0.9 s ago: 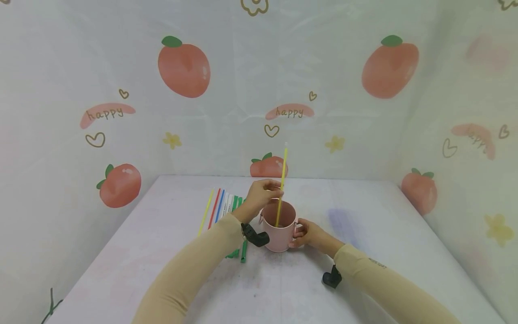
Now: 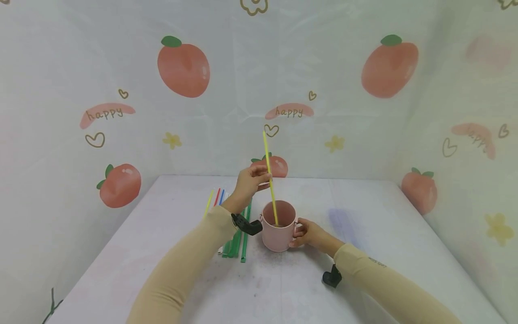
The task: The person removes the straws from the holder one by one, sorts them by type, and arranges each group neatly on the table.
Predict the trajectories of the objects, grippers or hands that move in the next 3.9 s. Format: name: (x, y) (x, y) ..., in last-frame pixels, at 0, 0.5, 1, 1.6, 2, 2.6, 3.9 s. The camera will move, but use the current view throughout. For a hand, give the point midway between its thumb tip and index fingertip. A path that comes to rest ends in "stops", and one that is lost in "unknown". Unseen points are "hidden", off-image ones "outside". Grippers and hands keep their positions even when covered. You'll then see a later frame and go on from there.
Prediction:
yellow straw: (270, 178) (257, 168) (244, 172) (232, 186) (223, 193) (209, 204) (198, 216)
left hand: (268, 171) (252, 156) (240, 162) (229, 176) (221, 184) (208, 193) (196, 209)

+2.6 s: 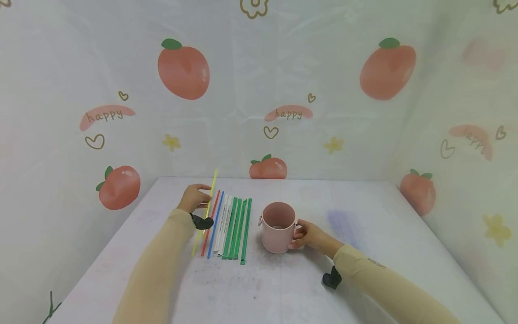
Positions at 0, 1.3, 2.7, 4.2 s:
yellow straw: (209, 205) (198, 218) (198, 221) (196, 222)
left hand: (207, 194) (195, 211) stops

